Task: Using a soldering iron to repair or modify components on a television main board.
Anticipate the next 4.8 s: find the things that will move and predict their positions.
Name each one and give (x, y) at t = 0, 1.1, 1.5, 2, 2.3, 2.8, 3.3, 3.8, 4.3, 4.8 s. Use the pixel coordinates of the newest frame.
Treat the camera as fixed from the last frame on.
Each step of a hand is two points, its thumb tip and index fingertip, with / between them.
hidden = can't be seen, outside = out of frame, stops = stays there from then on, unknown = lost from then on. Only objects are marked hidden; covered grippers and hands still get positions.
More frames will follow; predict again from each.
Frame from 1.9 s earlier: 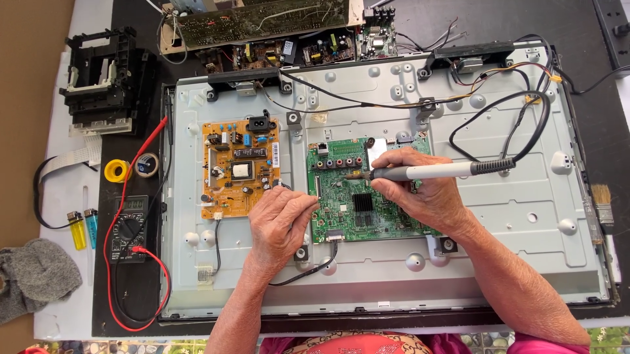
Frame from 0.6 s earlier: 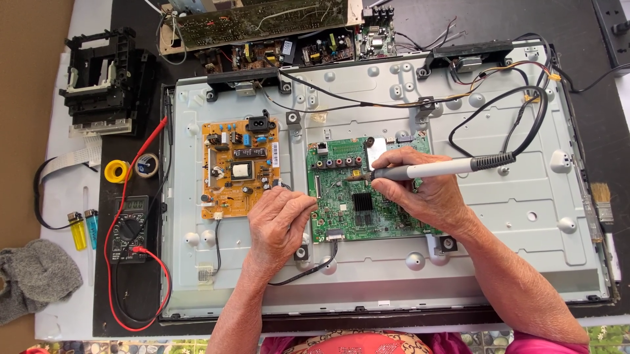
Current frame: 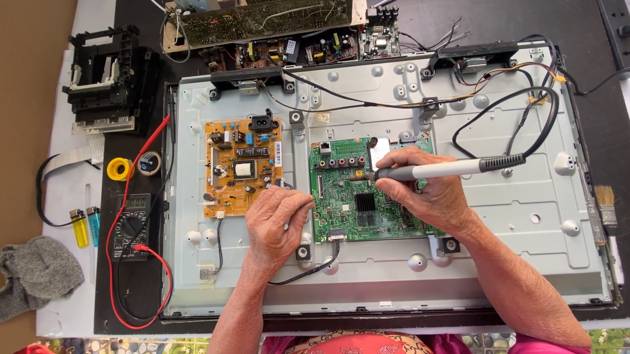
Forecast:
white and grey soldering iron: (435, 170) (417, 181) (416, 182) (415, 183) (414, 183) (416, 184) (413, 185) stops
right hand: (376, 177)/(379, 167) (364, 186)/(365, 170) (365, 187)/(364, 171) (363, 186)/(363, 169) (363, 187)/(363, 170) stops

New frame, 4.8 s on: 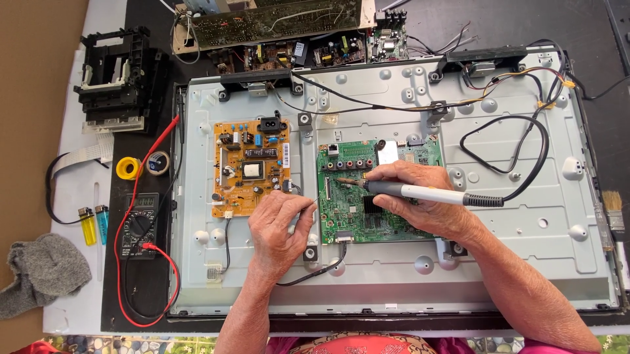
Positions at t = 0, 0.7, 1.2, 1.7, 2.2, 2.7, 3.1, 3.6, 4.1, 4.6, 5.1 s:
white and grey soldering iron: (420, 192) (420, 197) (424, 195) (435, 194) (452, 194) (435, 199) (435, 196) (428, 202) (426, 204) stops
left hand: (315, 202)/(312, 206) (316, 205)/(313, 209) (319, 207)/(316, 212) (317, 208)/(313, 210) (316, 208)/(315, 212) (312, 204)/(313, 210) (314, 205)/(313, 209) (307, 213)/(309, 216) stops
right hand: (373, 194)/(370, 176) (370, 197)/(368, 181) (375, 198)/(370, 183) (385, 200)/(383, 181) (392, 197)/(391, 183) (378, 203)/(373, 188) (379, 203)/(374, 188) (374, 209)/(369, 194) (374, 213)/(366, 198) stops

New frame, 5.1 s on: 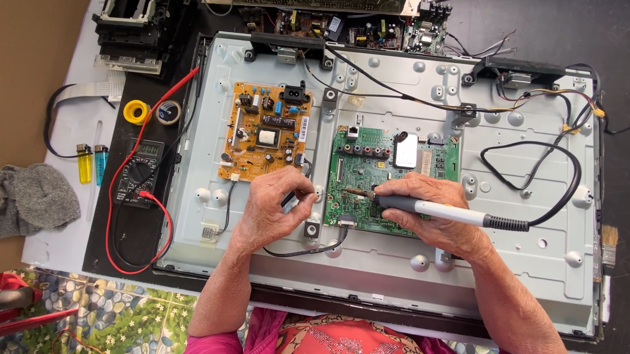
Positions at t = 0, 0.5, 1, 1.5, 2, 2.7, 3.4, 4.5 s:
right hand: (381, 209)/(377, 193) (380, 209)/(378, 195) (384, 209)/(382, 192) (394, 203)/(383, 191) (384, 209)/(376, 199) stops

